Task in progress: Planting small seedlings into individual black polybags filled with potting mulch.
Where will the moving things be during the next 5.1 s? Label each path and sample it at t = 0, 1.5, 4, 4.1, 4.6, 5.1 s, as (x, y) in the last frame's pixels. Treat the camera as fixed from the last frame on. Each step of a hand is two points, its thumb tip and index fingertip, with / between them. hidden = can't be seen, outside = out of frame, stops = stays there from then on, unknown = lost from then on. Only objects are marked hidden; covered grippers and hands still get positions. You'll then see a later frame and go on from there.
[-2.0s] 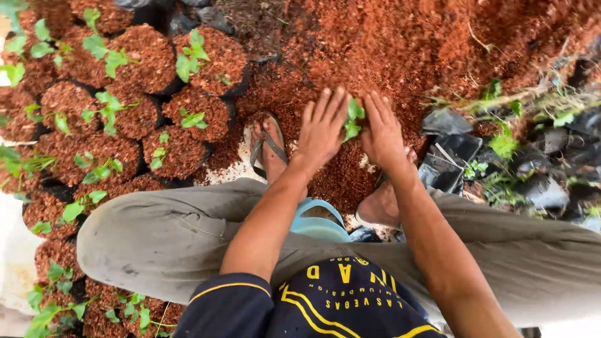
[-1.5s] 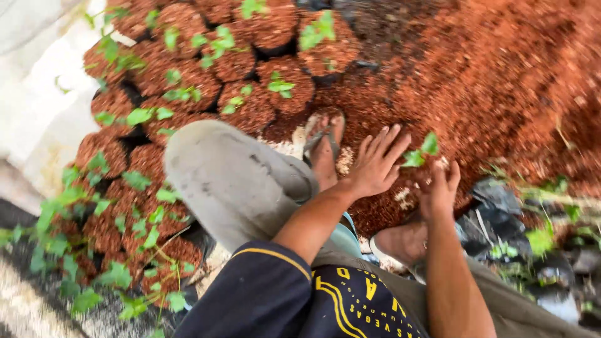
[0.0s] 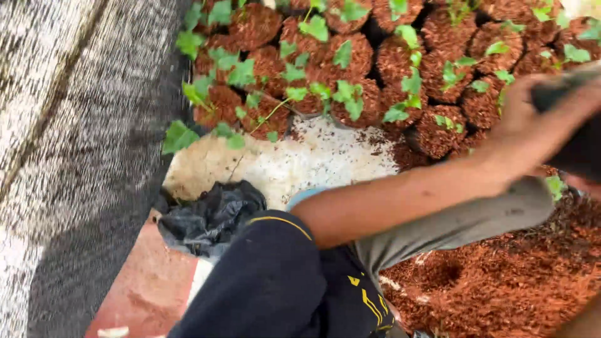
filled black polybag with seedling: (573, 122) (314, 130) hidden hidden hidden hidden
left hand: (597, 94)/(577, 99) (293, 137)/(302, 137) outside outside outside outside

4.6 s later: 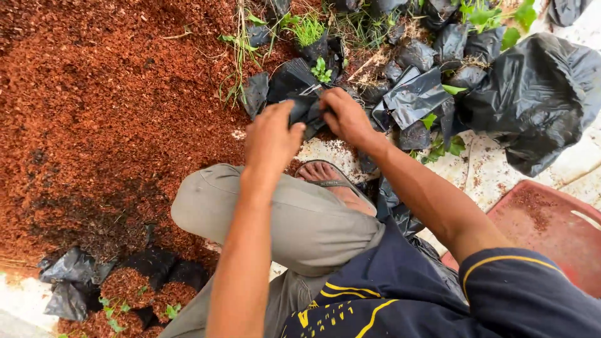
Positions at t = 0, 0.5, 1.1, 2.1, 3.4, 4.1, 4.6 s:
black polybag without seedling: hidden (315, 109) (314, 114) (281, 83) (130, 87) (190, 112) (162, 100)
left hand: (300, 127)/(290, 103) (319, 123)/(308, 107) (306, 107)/(300, 116) (297, 116)/(296, 110) (149, 120)/(111, 106) (178, 113)/(172, 106) (175, 126)/(176, 123)
right hand: (326, 116)/(324, 110) (324, 110)/(322, 105) (312, 123)/(315, 108) (277, 82)/(272, 41) (166, 96)/(130, 58) (192, 89)/(157, 72) (198, 111)/(191, 111)

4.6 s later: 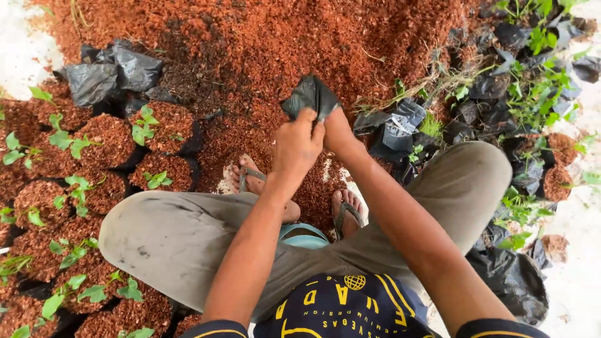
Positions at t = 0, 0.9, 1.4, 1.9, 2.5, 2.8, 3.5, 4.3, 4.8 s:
black polybag without seedling: (310, 100) (283, 145) (369, 180) (343, 179) (340, 176) (345, 178) (337, 175) (342, 171) (348, 179)
left hand: (316, 122)/(316, 120) (259, 150)/(258, 143) (343, 177)/(341, 170) (319, 168)/(319, 173) (325, 182)/(322, 177) (325, 180)/(319, 165) (327, 171)/(330, 173) (319, 180)/(314, 172) (332, 185)/(321, 166)
right hand: (317, 122)/(312, 119) (346, 201)/(320, 190) (294, 103)/(288, 57) (353, 137)/(349, 126) (343, 194)/(343, 163) (370, 159)/(356, 115) (334, 182)/(332, 161) (367, 155)/(371, 153) (341, 108)/(371, 62)

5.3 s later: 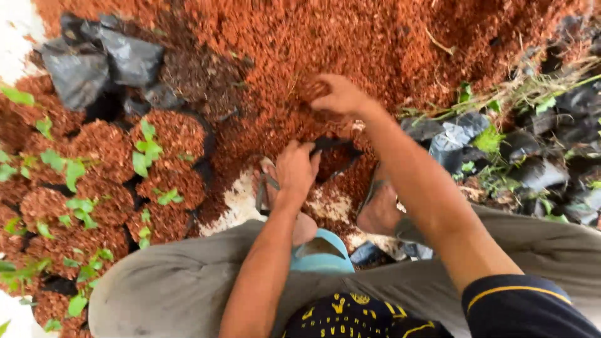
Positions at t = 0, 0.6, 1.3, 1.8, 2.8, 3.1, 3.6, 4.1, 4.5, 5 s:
black polybag without seedling: (334, 157) (324, 153) (325, 151) (331, 146) (326, 152) (334, 153) (337, 144) (337, 147) (339, 155) (324, 140)
left hand: (320, 155)/(314, 148) (311, 144)/(313, 152) (312, 158)/(302, 142) (314, 158)/(301, 135) (301, 142)/(301, 138) (323, 147)/(319, 111) (315, 136)/(325, 127) (328, 133)/(338, 131) (325, 142)/(341, 123) (306, 135)/(310, 127)
right hand: (306, 115)/(307, 91) (337, 155)/(334, 133) (339, 180)/(336, 159) (320, 181)/(320, 178) (347, 154)/(351, 144) (352, 144)/(349, 135) (325, 150)/(321, 143) (318, 160)/(316, 149) (320, 173)/(325, 153) (321, 151)/(314, 139)

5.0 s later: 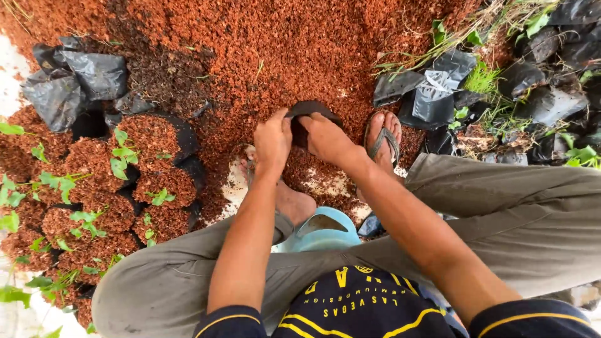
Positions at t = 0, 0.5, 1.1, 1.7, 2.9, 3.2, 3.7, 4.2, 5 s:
black polybag without seedling: (310, 122) (315, 123) (341, 124) (325, 125) (321, 117) (321, 125) (314, 126) (312, 133) (304, 132)
left hand: (287, 120)/(291, 111) (293, 132)/(287, 120) (321, 152)/(310, 146) (308, 114)/(308, 117) (299, 134)/(288, 112) (308, 130)/(285, 113) (295, 122)/(289, 112) (296, 122)/(296, 119) (291, 126)/(297, 132)
right hand: (311, 135)/(303, 123) (332, 112)/(337, 106) (267, 115)/(282, 68) (326, 112)/(333, 101) (340, 121)/(347, 115) (356, 23)/outside (322, 79)/(318, 72) (323, 156)/(321, 152) (304, 141)/(288, 125)

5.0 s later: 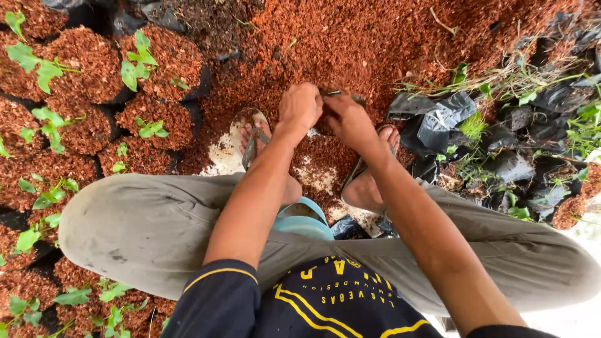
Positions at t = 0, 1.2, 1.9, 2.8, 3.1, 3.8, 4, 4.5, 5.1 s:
black polybag without seedling: (331, 111) (343, 115) (333, 122) (331, 127) (330, 116) (332, 111) (330, 116) (339, 112) (323, 107)
left hand: (318, 100)/(320, 109) (324, 101)/(323, 103) (324, 95)/(331, 88) (334, 109)/(344, 111) (319, 96)/(325, 83) (306, 111)/(305, 113) (318, 111)/(304, 105) (323, 111)/(311, 83) (313, 98)/(299, 89)
right hand: (329, 120)/(319, 98) (334, 129)/(327, 126) (333, 111)/(343, 100) (342, 108)/(346, 103) (329, 113)/(340, 102) (353, 109)/(353, 96) (339, 113)/(358, 95) (367, 122)/(362, 73) (333, 107)/(342, 93)

